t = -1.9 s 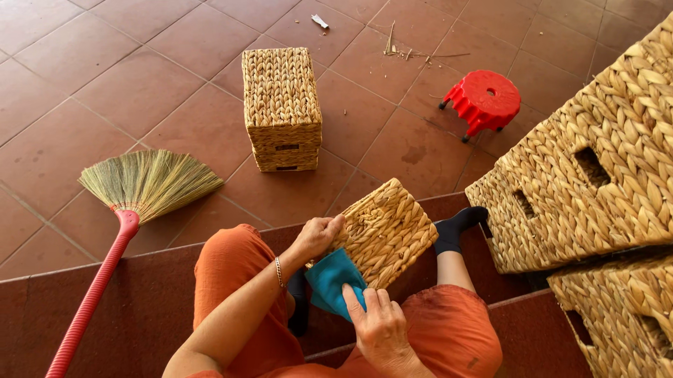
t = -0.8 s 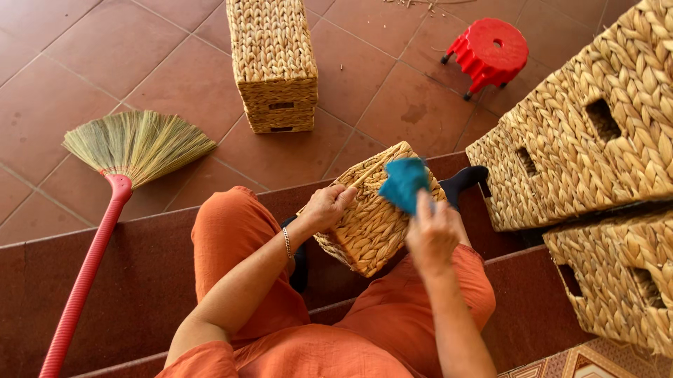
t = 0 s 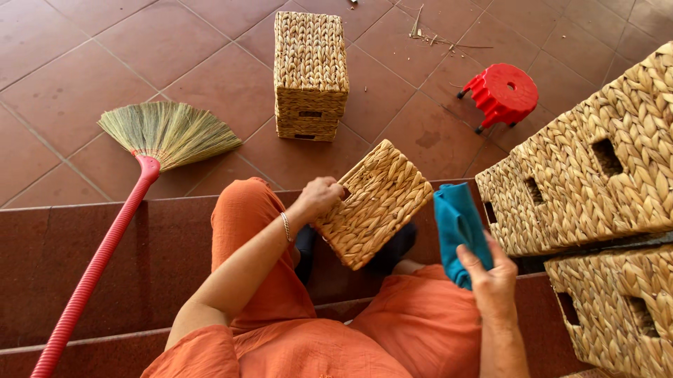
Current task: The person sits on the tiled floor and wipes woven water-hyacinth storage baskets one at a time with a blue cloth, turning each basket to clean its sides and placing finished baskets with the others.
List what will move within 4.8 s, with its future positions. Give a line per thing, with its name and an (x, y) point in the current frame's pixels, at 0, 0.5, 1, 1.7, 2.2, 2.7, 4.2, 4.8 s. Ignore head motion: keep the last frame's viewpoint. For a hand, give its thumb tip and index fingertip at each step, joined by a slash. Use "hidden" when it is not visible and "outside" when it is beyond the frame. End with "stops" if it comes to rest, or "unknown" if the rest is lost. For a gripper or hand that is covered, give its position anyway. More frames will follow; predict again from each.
blue cloth: (461, 231) (466, 243) (457, 304) (459, 322) (408, 339) (310, 298) (664, 349) outside
small woven basket: (373, 203) (368, 84) (290, 28) (308, 51) (307, 52) (310, 11) stops
left hand: (337, 186)/(338, 191) (277, 118)/(295, 143) (229, 78)/(256, 64) (284, 129)/(304, 141) (280, 135)/(293, 157) (258, 166)/(262, 179) outside outside
right hand: (462, 248)/(469, 231) (467, 262)/(478, 248) (432, 298)/(436, 274) (411, 334)/(405, 304) (382, 355)/(373, 324) (320, 333)/(328, 305) (602, 329)/(660, 346) outside

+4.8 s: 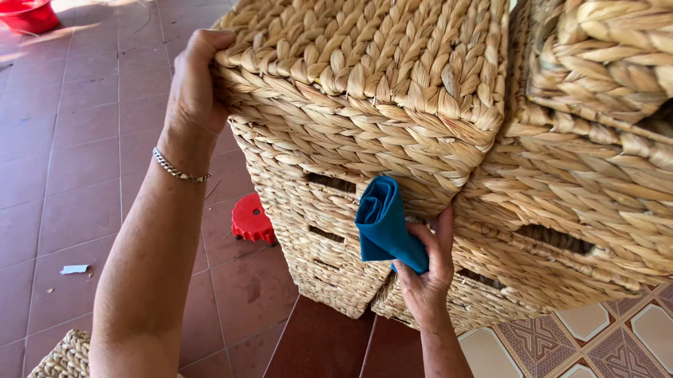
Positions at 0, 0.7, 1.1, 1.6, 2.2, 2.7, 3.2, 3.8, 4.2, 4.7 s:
blue cloth: (387, 226) (288, 239) (282, 275) (327, 310) (334, 347) (533, 333) (471, 269) (433, 247) (303, 233) (246, 223)
medium woven basket: (363, 94) (234, 166) (238, 280) (277, 350) (259, 372) (234, 344) stops
woven basket with dark strands: (331, 223) (331, 223) (331, 223) (331, 223) (331, 223) (331, 223) (370, 165) (281, 188) (210, 228) (184, 255)
left hand: (217, 30)/(238, 33) (29, 266)/(62, 219) (129, 377)/(155, 348) outside outside (289, 219)/(283, 200) (308, 136)/(306, 124) (218, 209)/(219, 181) (137, 306)/(155, 283) (131, 339)/(159, 311)
right hand: (389, 248)/(409, 226) (314, 222)/(312, 205) (310, 283)/(302, 258) (334, 321)/(335, 301) (342, 359)/(341, 336) (504, 354)/(518, 311) (456, 295)/(473, 272) (417, 259)/(457, 215) (316, 249)/(318, 225) (263, 241)/(264, 217)

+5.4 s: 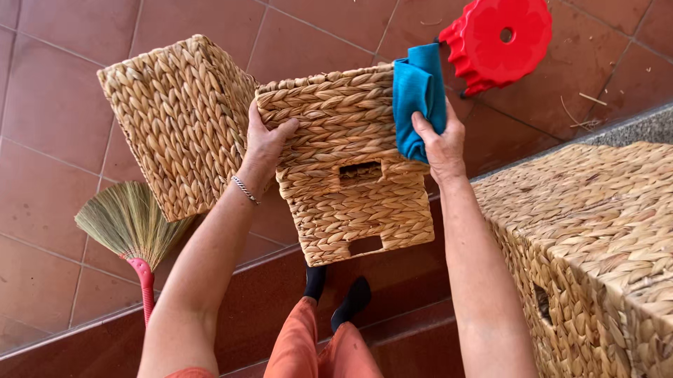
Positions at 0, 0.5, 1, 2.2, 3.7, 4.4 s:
blue cloth: (419, 102) (370, 150) (448, 325) (518, 302) (481, 348) (532, 335)
woven basket with dark strands: (336, 126) (321, 126) (321, 127) (321, 127) hidden hidden
large woven basket: (589, 252) (589, 252) (589, 252) (501, 143) (282, 90) (282, 90)
large woven basket: (527, 276) (527, 276) (527, 276) (527, 276) (527, 276) (641, 268)
left hand: (293, 117)/(263, 90) (282, 171)/(273, 138) (416, 131)/(420, 114) (369, 151)/(346, 43) (374, 183)/(380, 149) (504, 198)/(510, 143)
right hand: (415, 113)/(429, 88) (368, 164)/(378, 154) (428, 338)/(450, 325) (489, 325)/(555, 298) (467, 355)/(491, 349) (510, 343)/(532, 333)

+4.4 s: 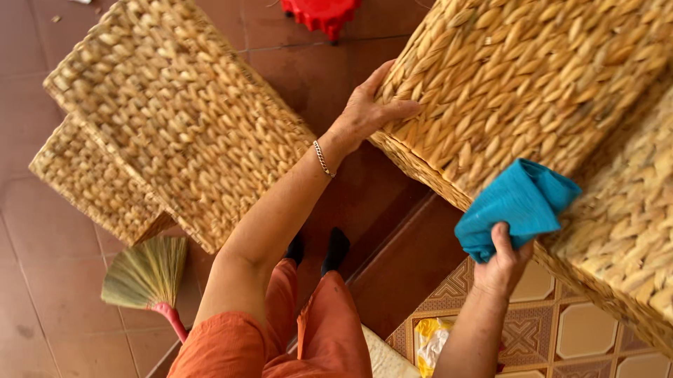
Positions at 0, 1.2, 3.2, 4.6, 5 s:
blue cloth: (515, 208) (289, 229) hidden hidden (629, 33)
large woven basket: (510, 94) (143, 114) (101, 121) stops
left hand: (415, 107)/(402, 60) (94, 215)/(74, 194) unknown
right hand: (499, 225)/(517, 207) (301, 252)/(298, 221) unknown

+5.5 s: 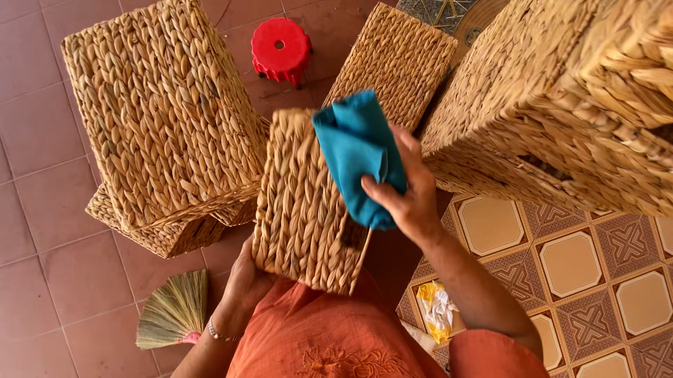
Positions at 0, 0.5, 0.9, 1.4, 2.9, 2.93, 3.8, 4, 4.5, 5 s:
blue cloth: (360, 155) (401, 228) (382, 226) (434, 246) (668, 136) (640, 142) (392, 223) (375, 229) outside outside
small woven basket: (313, 202) (337, 219) (336, 202) stops
large woven basket: (610, 94) (610, 94) (610, 94) (610, 94) (436, 69) (410, 76) (355, 143) (340, 149) (339, 218) (339, 218)
woven basket with paper label: (536, 152) (536, 152) (536, 152) (536, 152) (536, 152) (536, 152) (536, 152) (536, 152) (536, 152) (473, 130)
left hand: (255, 233)/(276, 225) (290, 221)/(302, 224) (320, 207)/(291, 202) (325, 182)/(319, 166) (237, 44)/outside (235, 61)/(259, 3) (302, 189)/(301, 158) (288, 192)/(283, 167) (391, 122)/(389, 71) (476, 95)/(449, 28)
right hand: (367, 184)/(382, 130) (402, 231)/(407, 218) (380, 223)/(391, 210) (442, 252)/(432, 239) (653, 101)/outside (638, 103)/outside (395, 230)/(399, 207) (382, 232)/(382, 217) outside outside

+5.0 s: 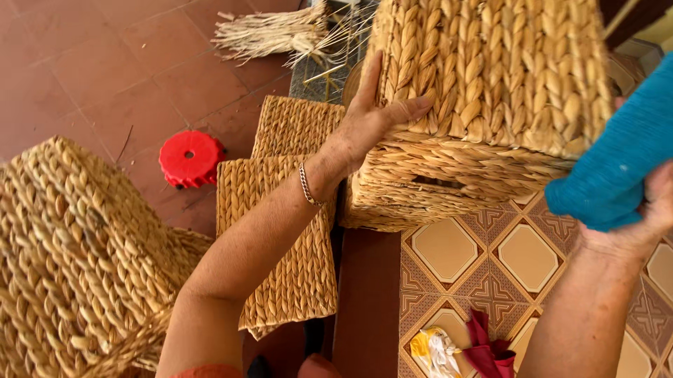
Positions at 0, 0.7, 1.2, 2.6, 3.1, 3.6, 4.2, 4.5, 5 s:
blue cloth: (620, 158) outside (468, 166) outside outside outside outside outside (204, 348)
woven basket with paper label: (484, 94) (361, 50) (345, 89) (239, 214) hidden hidden hidden hidden hidden
left hand: (429, 98)/(382, 47) (286, 83)/(308, 68) (283, 172)/(248, 135) outside outside outside outside outside (202, 359)/(203, 341)
right hand: outside/(669, 124) (473, 5)/outside (476, 181)/(460, 174) outside outside outside outside outside outside

